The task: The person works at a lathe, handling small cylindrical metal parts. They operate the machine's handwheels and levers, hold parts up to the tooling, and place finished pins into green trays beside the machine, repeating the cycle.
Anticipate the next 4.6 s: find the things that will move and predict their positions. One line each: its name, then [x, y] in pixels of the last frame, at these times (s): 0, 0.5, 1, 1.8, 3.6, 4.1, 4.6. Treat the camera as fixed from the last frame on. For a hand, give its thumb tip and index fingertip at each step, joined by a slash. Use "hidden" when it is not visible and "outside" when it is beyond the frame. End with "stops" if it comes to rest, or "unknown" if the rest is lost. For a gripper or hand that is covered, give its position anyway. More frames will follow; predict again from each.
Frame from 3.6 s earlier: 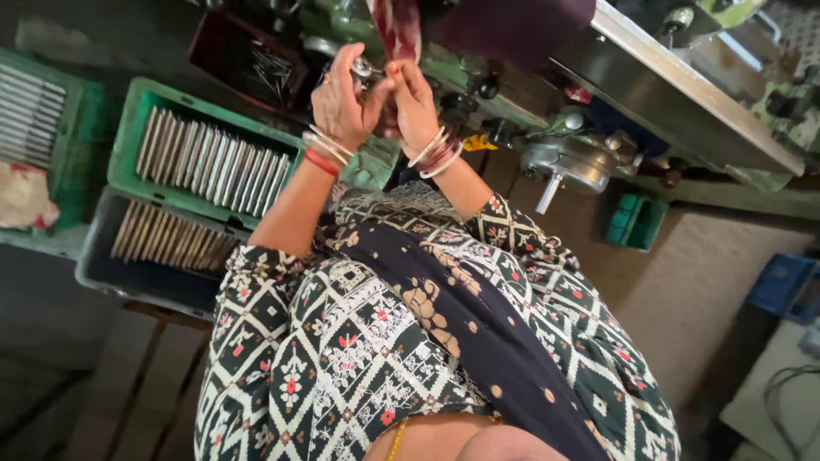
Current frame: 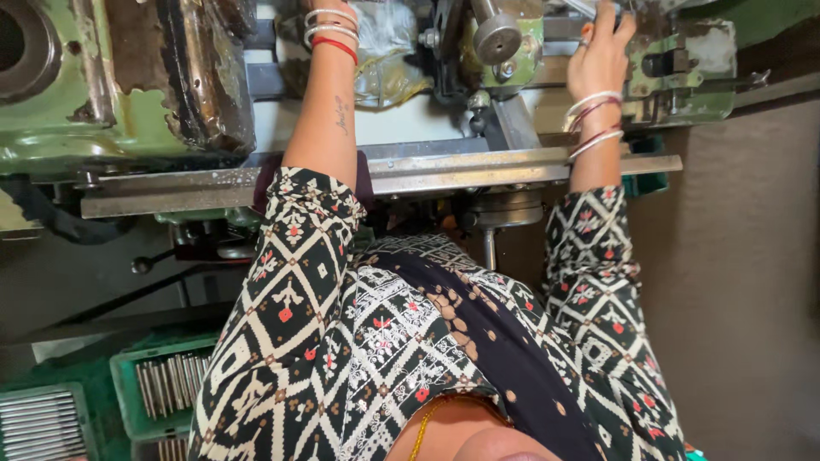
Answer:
small metal ring clamp (lathe dog): hidden hidden hidden [259, 279] [396, 163] [373, 158] [283, 238]
right hand: [587, 39]/[595, 8] [704, 156]/[712, 150] [577, 182]/[584, 172] [248, 260]/[258, 266] [399, 157]/[398, 165] [376, 156]/[378, 165] [270, 232]/[275, 237]

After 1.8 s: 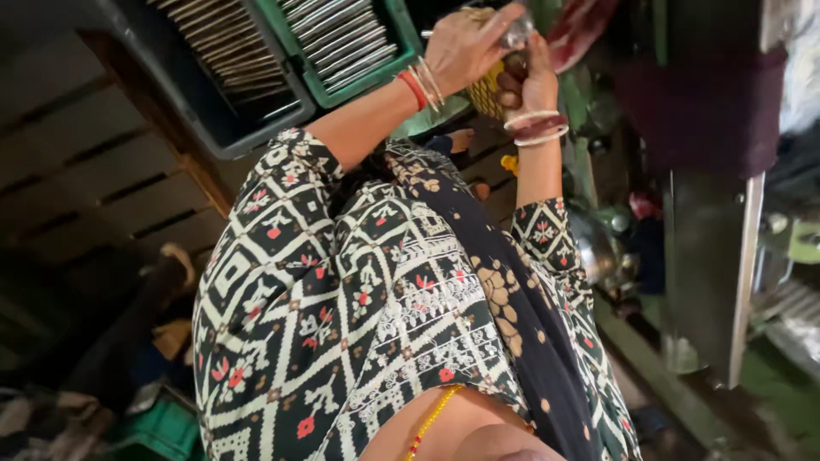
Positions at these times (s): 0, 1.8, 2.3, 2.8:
small metal ring clamp (lathe dog): [516, 35] [625, 138] [632, 113] [547, 42]
right hand: [534, 10]/[523, 25] [638, 141]/[618, 139] [640, 118]/[620, 119] [556, 23]/[544, 30]

